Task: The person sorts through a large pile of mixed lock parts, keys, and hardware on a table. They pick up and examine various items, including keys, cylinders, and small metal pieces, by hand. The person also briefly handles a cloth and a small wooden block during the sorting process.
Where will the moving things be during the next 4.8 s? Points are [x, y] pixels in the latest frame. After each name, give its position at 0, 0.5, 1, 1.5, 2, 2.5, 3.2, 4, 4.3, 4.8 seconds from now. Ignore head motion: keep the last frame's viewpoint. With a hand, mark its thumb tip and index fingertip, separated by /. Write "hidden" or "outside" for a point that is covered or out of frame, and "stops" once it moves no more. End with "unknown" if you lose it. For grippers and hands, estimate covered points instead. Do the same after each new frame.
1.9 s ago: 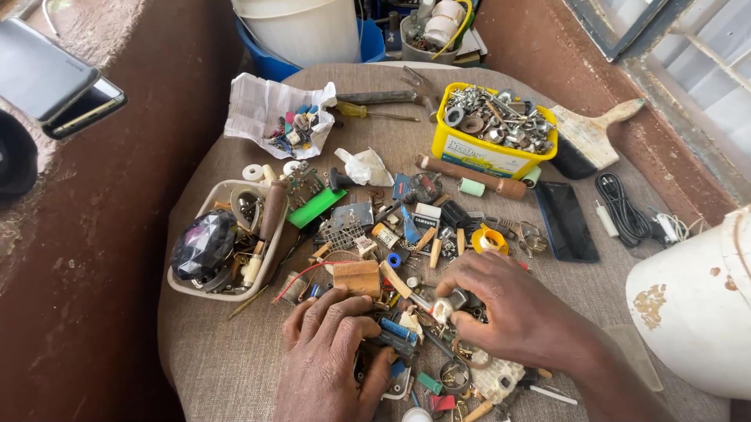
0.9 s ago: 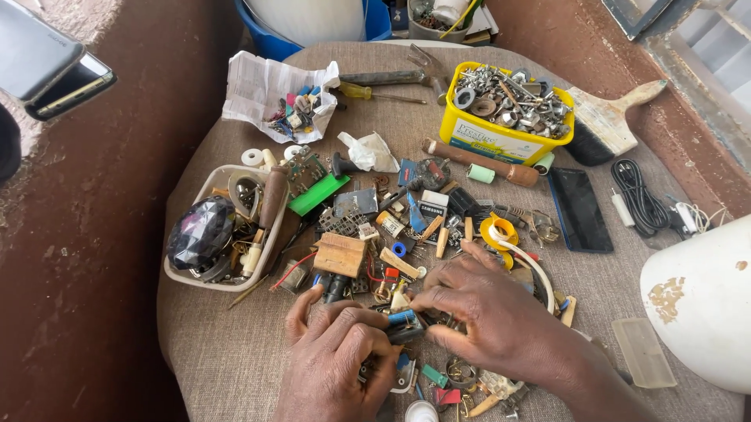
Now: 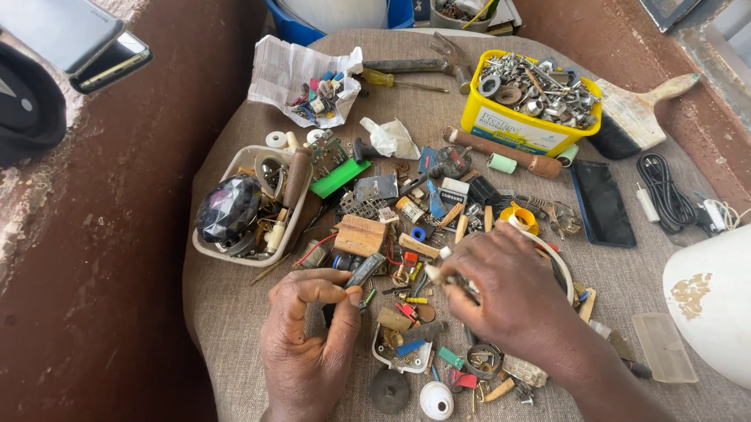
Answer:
curved white cable: [559, 260] [559, 260] [552, 254] [545, 248] [538, 242] [556, 273] [581, 318] [578, 307] [577, 305] [575, 311]
blue and gray flat bar: [365, 271] [386, 280] [387, 285] [385, 287] stops
silver and white metal cylinder: hidden hidden [489, 268] [487, 277] [487, 277] [487, 277] [475, 272] [450, 252] stops
pointed black plastic part: [319, 316] [342, 316] [365, 329] [345, 314] [328, 300] stops
yellow tape spool: [518, 220] [518, 220] [524, 238] [532, 258] [536, 248] [536, 242] [537, 234] [530, 231] [529, 229] [524, 228]
left hand: [355, 291]/[343, 302] [378, 301]/[370, 307] [394, 315]/[397, 315] [434, 347]/[426, 324] [435, 343]/[441, 331] [497, 369]/[537, 352] [531, 366]/[518, 361] [463, 360]/[468, 373] [475, 355]/[491, 357] [465, 329]/[456, 307]
right hand: [444, 288]/[444, 279] [435, 349]/[434, 317] [463, 277]/[483, 262] [496, 248]/[498, 241] [516, 234]/[517, 230] [539, 227]/[539, 224] [568, 220]/[566, 218] [565, 221]/[564, 218] [559, 226]/[560, 217] [547, 242]/[546, 237]

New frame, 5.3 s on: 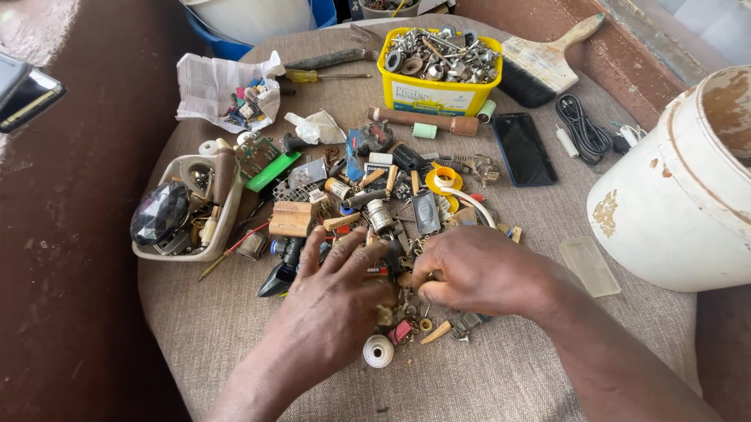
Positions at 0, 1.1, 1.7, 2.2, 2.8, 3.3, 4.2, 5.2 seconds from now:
left hand: [367, 315]/[393, 307] [396, 305]/[399, 307] [377, 298]/[375, 294] [368, 289]/[364, 291] [370, 284]/[370, 285] [367, 284]/[366, 285] [413, 245]/[399, 252] [430, 234]/[423, 220]
right hand: [426, 290]/[419, 293] [457, 251]/[443, 237] [444, 248]/[431, 243] [465, 241]/[454, 235] [422, 260]/[429, 267] [450, 239]/[452, 233] [459, 212]/[442, 211] [434, 212]/[427, 220]

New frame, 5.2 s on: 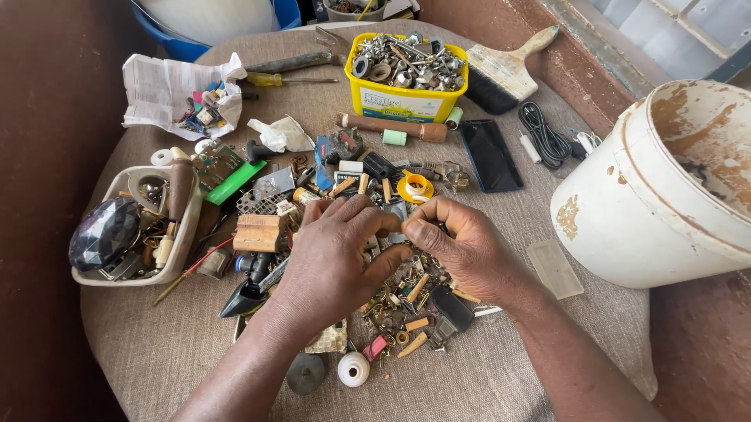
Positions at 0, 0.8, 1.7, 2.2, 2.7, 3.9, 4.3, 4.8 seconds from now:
wooden block: [257, 233] [257, 233] [257, 233] [257, 233] [257, 233] [256, 229] [246, 223] [244, 226]
curved white cable: [439, 213] [439, 213] [439, 213] [439, 213] [439, 213] [439, 213] [439, 213] [451, 237]
silver and white metal cylinder: [352, 226] [352, 226] [352, 226] [352, 226] [352, 226] [349, 229] [401, 248] [391, 271]
worn beige keypad plate: [329, 338] [329, 338] [329, 338] [320, 343] [280, 372] stops
left hand: [406, 246]/[399, 232] [423, 299]/[407, 307] [333, 318]/[348, 321] [304, 315]/[341, 317] [314, 327]/[338, 324] [337, 297]/[338, 253] [289, 289]/[305, 264] [308, 272]/[331, 229]
right hand: [409, 223]/[402, 231] [481, 190]/[457, 203] [412, 285]/[405, 278] [404, 292]/[383, 288] [404, 284]/[397, 285] [350, 242]/[337, 208] [416, 257]/[393, 238] [434, 195]/[422, 202]

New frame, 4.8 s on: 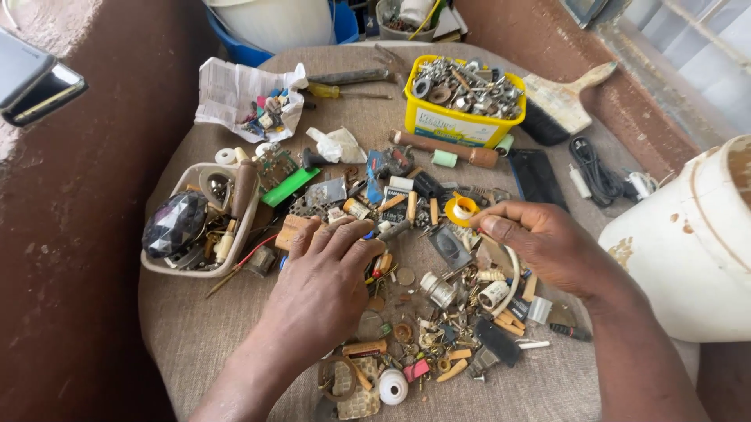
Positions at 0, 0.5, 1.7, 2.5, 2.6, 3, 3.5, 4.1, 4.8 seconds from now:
left hand: [354, 284]/[381, 246] [380, 273]/[394, 255] [385, 263]/[391, 249] [429, 293]/[430, 296] [424, 292]/[428, 291] [355, 222]/[360, 207] [352, 241]/[368, 237] [361, 253]/[374, 255] [401, 272]/[413, 248]
right hand: [486, 223]/[470, 227] [448, 171]/[448, 183] [424, 234]/[433, 227] [445, 218]/[421, 202] [446, 225]/[423, 210] [467, 212]/[452, 204] [472, 187]/[468, 176] [490, 90]/[486, 84] [480, 229]/[472, 214]

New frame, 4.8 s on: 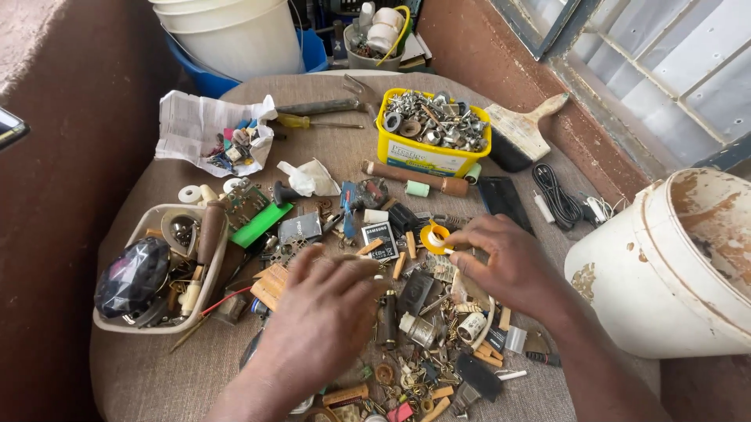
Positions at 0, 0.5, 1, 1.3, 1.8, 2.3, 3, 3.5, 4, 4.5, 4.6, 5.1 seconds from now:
curved white cable: [489, 314] [514, 332] [504, 353] [530, 323] stops
flat black plastic cover: [479, 376] [479, 376] [479, 376] [479, 376] [479, 376] [479, 376] [479, 376] [479, 376] [479, 376] [479, 376] [475, 377] outside
left hand: [379, 309]/[390, 283] [416, 338]/[392, 316] [426, 339]/[426, 301] [416, 331]/[405, 316] [412, 335]/[404, 317] [408, 337]/[399, 319] [406, 335]/[397, 317] [404, 334]/[396, 314] [412, 335]/[421, 319] [405, 337]/[413, 335] [404, 335]/[412, 336] [401, 363]/[436, 372]
right hand: [454, 257]/[445, 242] [469, 292]/[460, 288] [458, 317]/[445, 292] [488, 320]/[488, 315] [484, 280]/[490, 285] [463, 333]/[468, 335] [449, 313]/[455, 313] [438, 309]/[449, 307] [461, 277]/[458, 270] [493, 349]/[466, 348] [500, 372]/[464, 358] [524, 402]/[487, 388]

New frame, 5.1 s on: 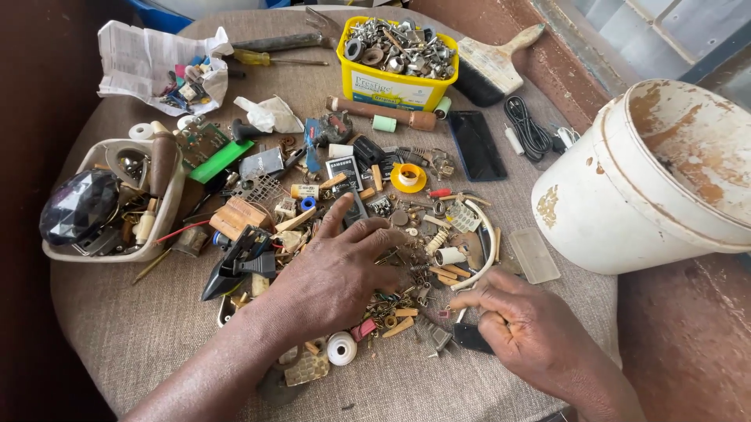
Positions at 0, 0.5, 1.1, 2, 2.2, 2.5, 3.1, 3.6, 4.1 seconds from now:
left hand: [367, 285]/[402, 292] [361, 322]/[394, 328] [318, 319]/[365, 312] [298, 328]/[347, 322] [294, 330]/[347, 296] [295, 336]/[341, 307] [269, 307]/[305, 289] [257, 275]/[280, 248] [255, 302]/[282, 285]
right hand: [486, 315]/[452, 306] [455, 329]/[418, 327] [439, 314]/[402, 304] [443, 308]/[408, 300] [418, 314]/[379, 296] [411, 311]/[373, 298] [398, 314]/[367, 309] [346, 284]/[312, 254] [376, 253]/[353, 249]

